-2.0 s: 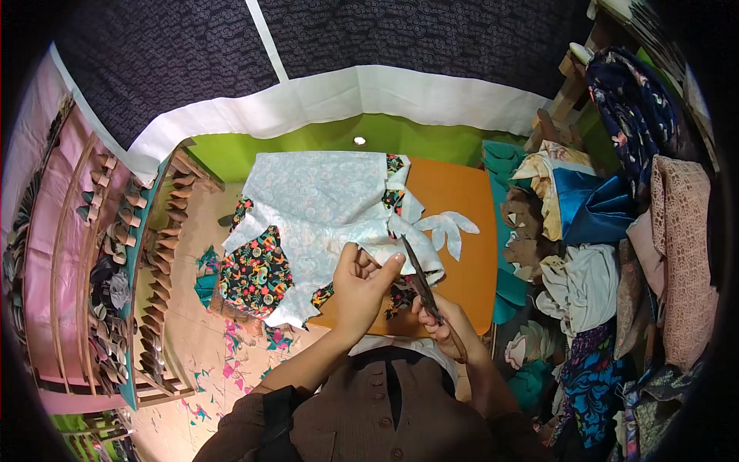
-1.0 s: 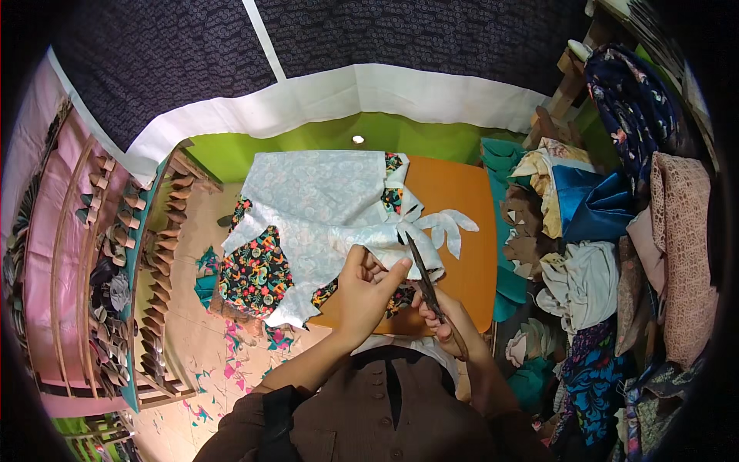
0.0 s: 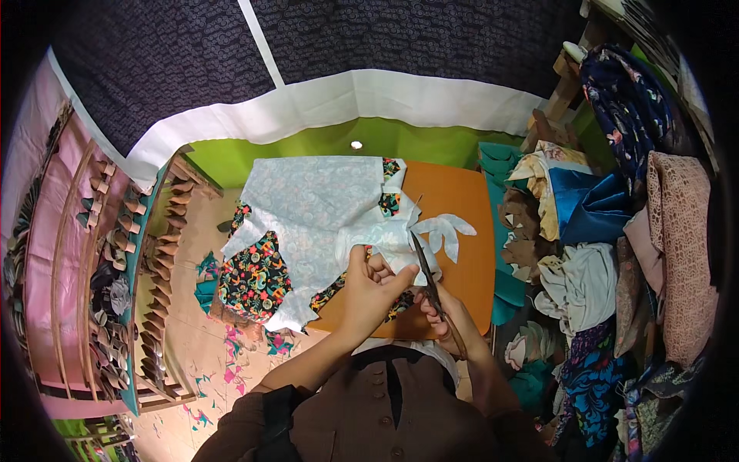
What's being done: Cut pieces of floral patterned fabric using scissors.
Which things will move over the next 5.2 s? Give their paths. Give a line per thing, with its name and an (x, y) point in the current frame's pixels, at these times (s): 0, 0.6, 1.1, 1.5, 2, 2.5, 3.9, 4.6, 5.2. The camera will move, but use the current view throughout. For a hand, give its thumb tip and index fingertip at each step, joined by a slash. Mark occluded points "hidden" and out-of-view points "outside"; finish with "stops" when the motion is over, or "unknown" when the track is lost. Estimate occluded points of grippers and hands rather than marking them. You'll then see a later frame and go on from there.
left hand: (412, 265)/(384, 258) (417, 269)/(387, 258) (418, 271)/(389, 259) (412, 261)/(398, 261) (411, 259)/(398, 273) (413, 260)/(399, 277) (425, 263)/(405, 280) (429, 269)/(415, 280) (421, 263)/(407, 278)
right hand: (434, 317)/(419, 302) (432, 287)/(419, 300) (431, 317)/(422, 296) (439, 331)/(422, 302) (424, 315)/(422, 307) (438, 317)/(422, 307) (448, 313)/(422, 297) (452, 327)/(424, 290) (441, 320)/(423, 303)

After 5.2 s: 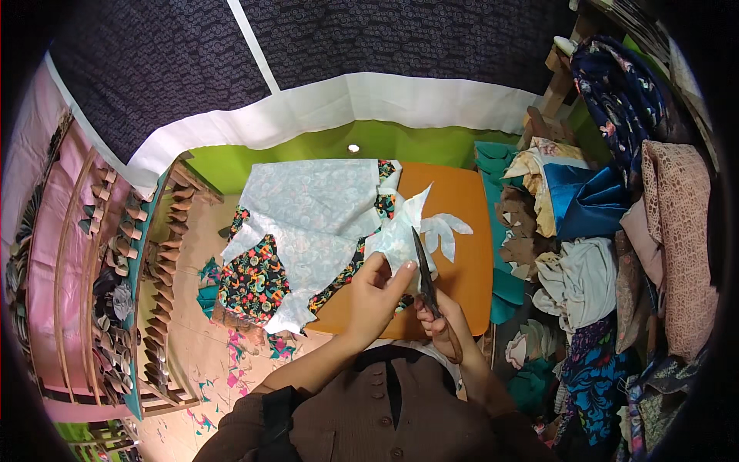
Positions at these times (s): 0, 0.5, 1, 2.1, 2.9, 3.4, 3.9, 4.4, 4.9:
left hand: (412, 261)/(398, 276) (401, 254)/(390, 275) (406, 258)/(392, 280) (405, 261)/(387, 287) (410, 269)/(396, 288) (410, 273)/(401, 282) (397, 258)/(391, 259) (401, 264)/(395, 262) (400, 266)/(394, 268)
right hand: (433, 318)/(417, 301) (433, 321)/(408, 301) (437, 312)/(408, 297) (431, 319)/(408, 303) (437, 322)/(410, 308) (446, 320)/(413, 306) (437, 331)/(414, 310) (442, 326)/(402, 303) (441, 328)/(407, 314)

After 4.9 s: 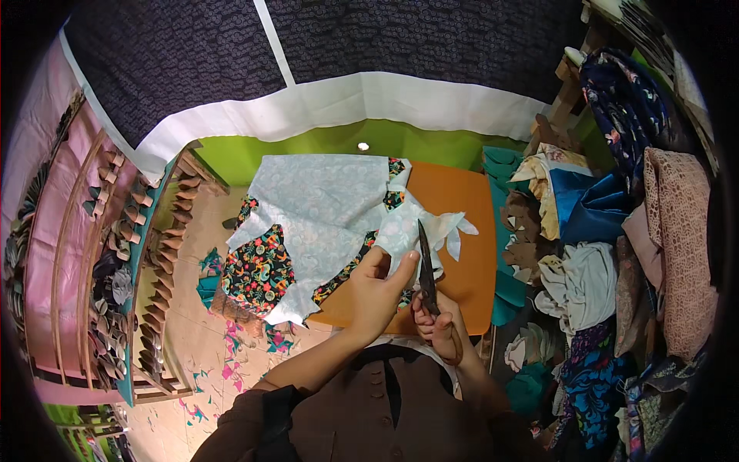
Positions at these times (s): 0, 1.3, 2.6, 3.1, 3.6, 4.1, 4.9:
large metal scissors: (428, 283) (433, 269) (448, 254) (445, 268) stops
floral fabric sheet: (323, 233) (326, 225) stops
left hand: (411, 255)/(405, 257) (413, 226)/(411, 228) (433, 225)/(429, 218) (431, 224)/(430, 223) (435, 240)/(429, 234) stops
right hand: (449, 317)/(414, 305) (445, 299)/(421, 287) (469, 280)/(432, 272) (463, 295)/(436, 258) (460, 299)/(433, 255) (470, 298)/(428, 257) (472, 299)/(423, 266)

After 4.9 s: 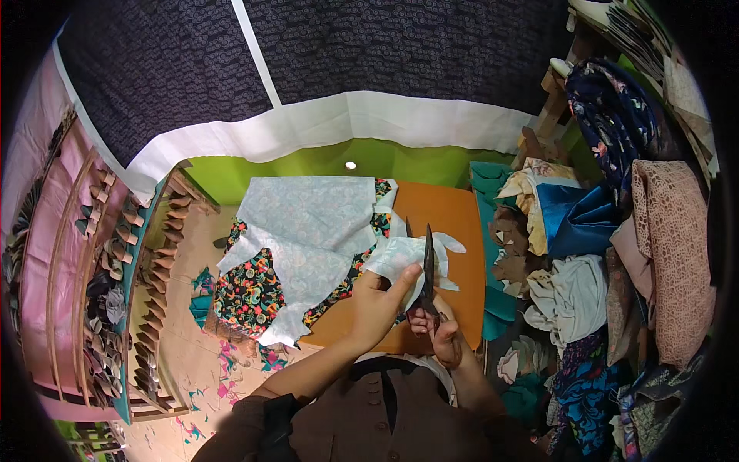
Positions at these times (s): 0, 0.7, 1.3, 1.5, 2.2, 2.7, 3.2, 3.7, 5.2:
left hand: (414, 268)/(412, 262) (410, 266)/(408, 262) (409, 265)/(405, 259) (412, 269)/(410, 265) (404, 260)/(404, 261) (404, 262)/(402, 265) (411, 270)/(406, 270) (408, 276)/(405, 274) (398, 273)/(394, 276)
right hand: (457, 324)/(409, 290) (454, 322)/(405, 295) (454, 321)/(408, 311) (444, 303)/(411, 308) (437, 330)/(414, 310) (436, 321)/(411, 310) (432, 301)/(411, 310) (449, 318)/(413, 314) (426, 305)/(404, 312)

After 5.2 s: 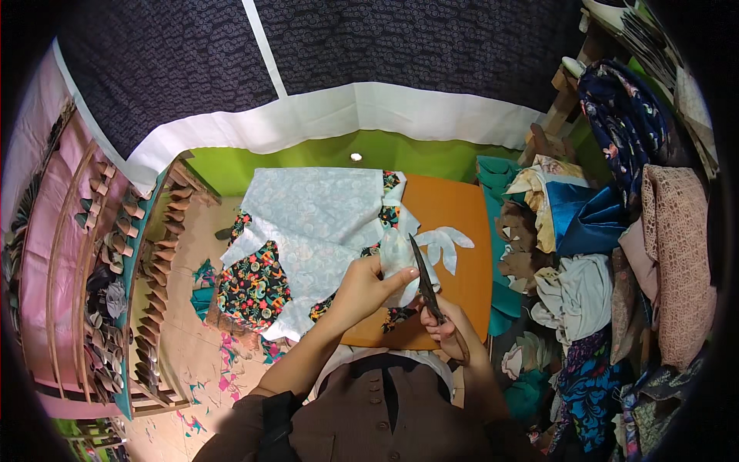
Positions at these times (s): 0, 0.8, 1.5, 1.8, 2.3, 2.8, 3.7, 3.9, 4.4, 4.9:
large metal scissors: (428, 292) (425, 290) (426, 289) (430, 292) (432, 292) (431, 293) (432, 291) (426, 302) (403, 290) (395, 287)
leaf-shaped fabric piece: (397, 256) (394, 260) (396, 257) (403, 259) (406, 260) (407, 266) (385, 288) (378, 285) (365, 272) (361, 232)
left hand: (411, 270)/(406, 273) (404, 262)/(402, 261) (411, 264)/(406, 269) (415, 268)/(411, 269) (416, 268)/(412, 271) (417, 277)/(413, 277) (376, 265)/(389, 265) (371, 270)/(380, 268) (367, 260)/(362, 270) (366, 236)/(353, 246)
right hand: (440, 302)/(414, 309) (439, 318)/(415, 309) (449, 308)/(417, 311) (435, 300)/(418, 306) (462, 311)/(418, 308) (453, 299)/(419, 308) (429, 305)/(442, 294) (424, 314)/(436, 304) (395, 298)/(397, 280) (385, 306)/(382, 275)

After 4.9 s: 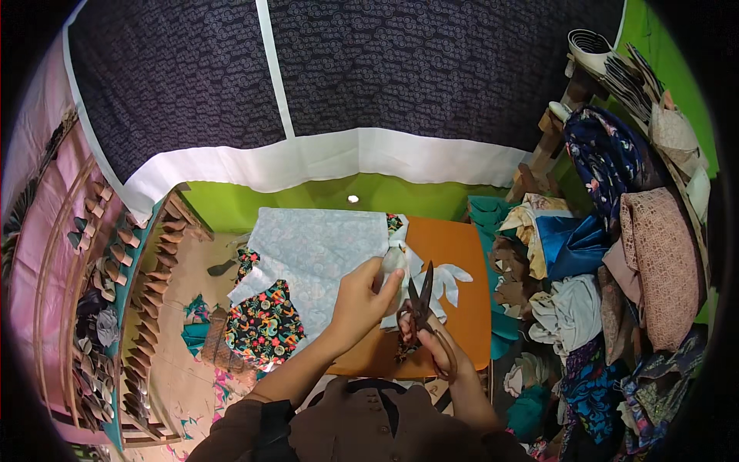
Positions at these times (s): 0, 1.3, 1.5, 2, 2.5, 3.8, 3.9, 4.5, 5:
left hand: (400, 273)/(386, 282) (405, 286)/(396, 286) (407, 288)/(398, 289) (397, 283)/(392, 285) (398, 285)/(391, 286) (397, 283)/(393, 283) (398, 283)/(393, 284) (401, 286)/(396, 289) (396, 282)/(386, 290)
right hand: (414, 333)/(406, 307) (418, 356)/(412, 312) (423, 351)/(410, 318) (424, 346)/(402, 333) (416, 352)/(403, 322) (422, 339)/(400, 336) (422, 339)/(400, 336) (426, 344)/(400, 326) (418, 340)/(402, 329)

